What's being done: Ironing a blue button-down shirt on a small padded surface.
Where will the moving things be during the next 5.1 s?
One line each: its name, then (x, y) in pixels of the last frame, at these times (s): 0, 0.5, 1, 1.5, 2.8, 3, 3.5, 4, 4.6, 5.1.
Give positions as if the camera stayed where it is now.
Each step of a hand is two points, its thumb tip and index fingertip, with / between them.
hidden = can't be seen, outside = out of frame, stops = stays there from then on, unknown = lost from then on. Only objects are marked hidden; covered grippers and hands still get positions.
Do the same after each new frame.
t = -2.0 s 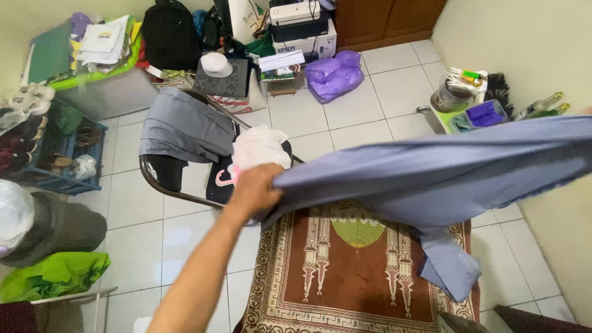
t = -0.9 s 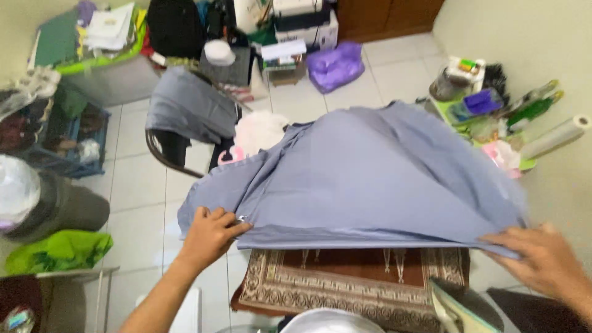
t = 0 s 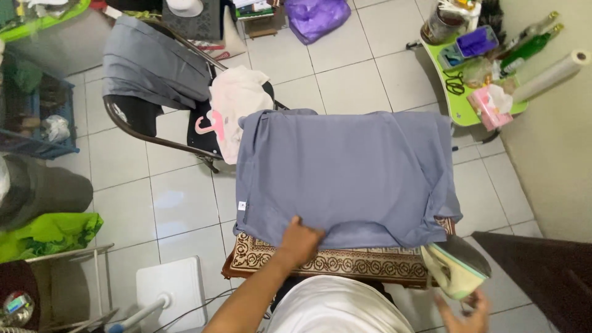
blue button-down shirt: (347, 179) (343, 186) (353, 190) stops
green and cream iron: (455, 268) (480, 265) (322, 208) (321, 206) (320, 234) (312, 204) (320, 237) (307, 240) (323, 239) (335, 246)
left hand: (314, 245)/(317, 236) (309, 252)/(311, 227) (272, 273)/(266, 259) (274, 261)/(267, 246) (282, 267)/(265, 243) (282, 268)/(266, 243) (266, 259)/(261, 243) (256, 251)/(245, 250) (254, 254)/(251, 261) (255, 255)/(249, 260)
right hand: (437, 294)/(472, 289) (485, 275)/(489, 273) (315, 191)/(328, 197) (369, 212)/(365, 189) (300, 238)/(306, 219) (298, 201)/(308, 186) (304, 246)/(310, 226) (288, 253)/(292, 233) (308, 251)/(309, 232) (320, 258)/(325, 237)

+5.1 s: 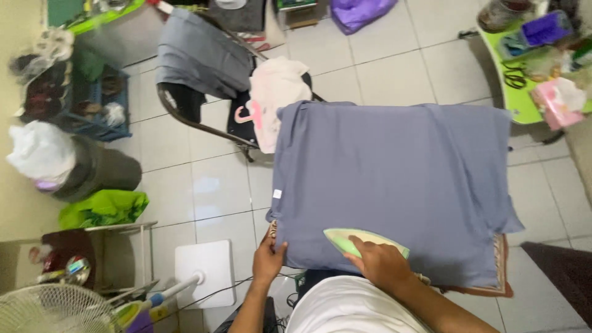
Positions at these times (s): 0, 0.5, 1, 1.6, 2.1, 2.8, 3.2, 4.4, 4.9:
green and cream iron: (365, 245) (456, 232) (409, 227) (426, 225) (428, 231) (424, 207) (432, 254) (391, 241) (436, 162)
left hand: (284, 245)/(278, 249) (279, 243)/(270, 245) (330, 254)/(312, 226) (326, 256)/(302, 228) (327, 256)/(302, 228) (326, 256)/(299, 229) (325, 255)/(300, 228) (314, 252)/(301, 226) (318, 258)/(302, 230)
right hand: (349, 255)/(356, 235) (458, 226)/(470, 224) (413, 218)/(426, 211) (431, 212)/(445, 211) (432, 217)/(445, 219) (429, 192)/(441, 195) (428, 260)/(434, 243) (382, 245)/(388, 225) (439, 141)/(451, 146)

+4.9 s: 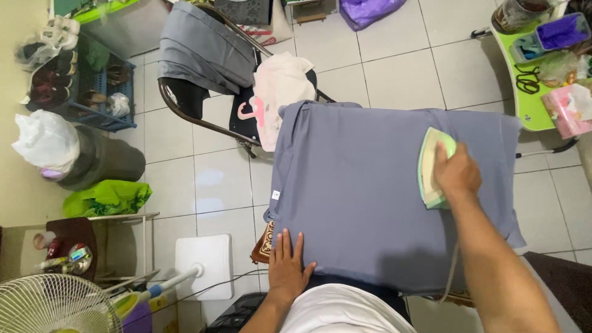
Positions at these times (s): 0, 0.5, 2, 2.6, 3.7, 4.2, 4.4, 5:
green and cream iron: (437, 168) (435, 169) (337, 205) (342, 173) (347, 161) (327, 187) (339, 185) (447, 204)
left hand: (313, 263)/(298, 234) (319, 260)/(307, 229) (321, 268)/(310, 235) (318, 271)/(313, 237) (278, 210)/(275, 204) (278, 186)/(283, 195) (272, 185)/(277, 191) (274, 172)/(275, 176)
right hand: (440, 148)/(452, 154) (439, 149)/(452, 158) (332, 196)/(342, 183) (339, 158)/(349, 154) (342, 143)/(352, 144) (319, 181)/(328, 174) (332, 178)/(342, 174) (458, 189)/(460, 201)

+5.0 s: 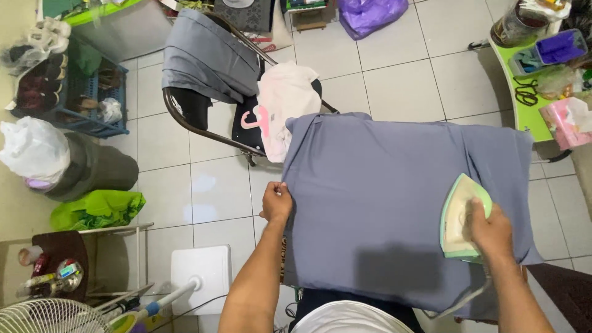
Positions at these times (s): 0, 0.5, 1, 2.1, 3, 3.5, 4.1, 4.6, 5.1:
blue button-down shirt: (407, 208) (399, 195) stops
green and cream iron: (465, 218) (339, 208) (340, 230) (386, 262) (446, 163) (400, 218) (412, 172) (407, 168) (406, 167)
left hand: (284, 185)/(284, 189) (271, 231)/(268, 236) (289, 260)/(283, 266) (306, 266)/(283, 245) (366, 253)/(353, 223) (356, 226)/(348, 199) (341, 214)/(329, 191) (338, 218)/(326, 195) (338, 217)/(325, 195)
right hand: (477, 204)/(477, 215) (336, 202)/(342, 189) (327, 233)/(336, 215) (372, 272)/(373, 249) (450, 144)/(455, 152) (398, 218)/(405, 210) (416, 165)/(425, 157) (410, 178)/(424, 161) (405, 173)/(426, 161)

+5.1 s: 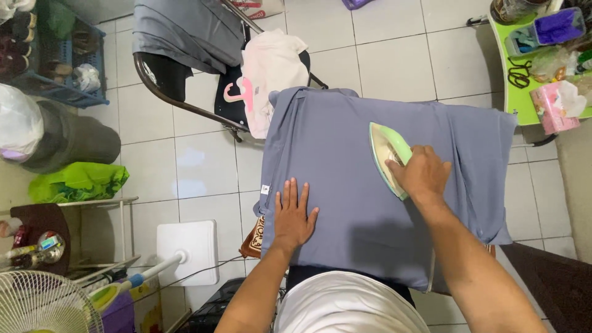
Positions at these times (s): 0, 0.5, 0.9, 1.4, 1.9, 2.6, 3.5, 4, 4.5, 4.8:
blue button-down shirt: (384, 188) (384, 188) (384, 188) (384, 188) (384, 188) (384, 188) (384, 188) (390, 169) (386, 181) (380, 181)
green and cream iron: (391, 160) (398, 156) (402, 153) (406, 154) (404, 155) (396, 197) (373, 216) (343, 145) (325, 161) (354, 178)
left hand: (317, 208)/(306, 185) (316, 208)/(305, 185) (316, 208)/(305, 185) (313, 209)/(302, 184) (315, 210)/(303, 184) (317, 211)/(306, 187) (320, 160)/(313, 136) (291, 102)/(284, 104) (280, 104)/(273, 109) (275, 96)/(273, 91)
right hand: (389, 166)/(412, 155) (393, 164)/(413, 155) (388, 164)/(415, 151) (397, 167)/(412, 151) (394, 164)/(414, 148) (390, 198)/(416, 197) (369, 213)/(386, 213) (330, 128)/(348, 135) (313, 145)/(330, 149) (352, 171)/(354, 165)

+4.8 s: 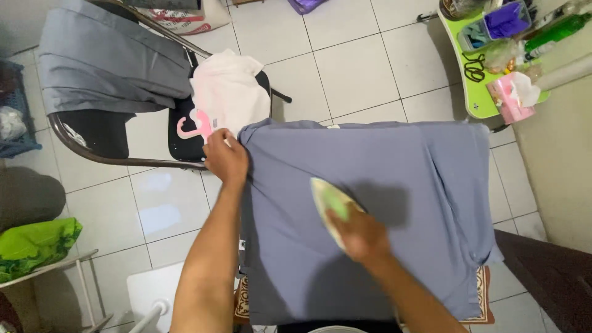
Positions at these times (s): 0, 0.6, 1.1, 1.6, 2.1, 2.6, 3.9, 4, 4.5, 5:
blue button-down shirt: (365, 220) (362, 232) (351, 235) (358, 230) (367, 241) (364, 238) (360, 225) (360, 225) (362, 236) (362, 236)
green and cream iron: (337, 211) (376, 271) (397, 270) (383, 275) (378, 277) (378, 274) (409, 224) (409, 224) (407, 231) (422, 248)
left hand: (235, 140)/(231, 134) (329, 234)/(328, 204) (408, 153)/(428, 132) (437, 158)/(460, 143) (496, 161)/(496, 158) (502, 195)/(527, 181) outside/(286, 328) outside/(287, 331) (356, 292)/(350, 259) (382, 214)/(390, 190)
right hand: (334, 218)/(335, 213) (382, 287)/(398, 280) (414, 279)/(428, 284) (396, 284)/(411, 284) (392, 287)/(406, 292) (392, 283)/(408, 285) (463, 318)/(469, 320) (465, 321)/(471, 326) (425, 232)/(438, 223) (435, 241)/(444, 239)

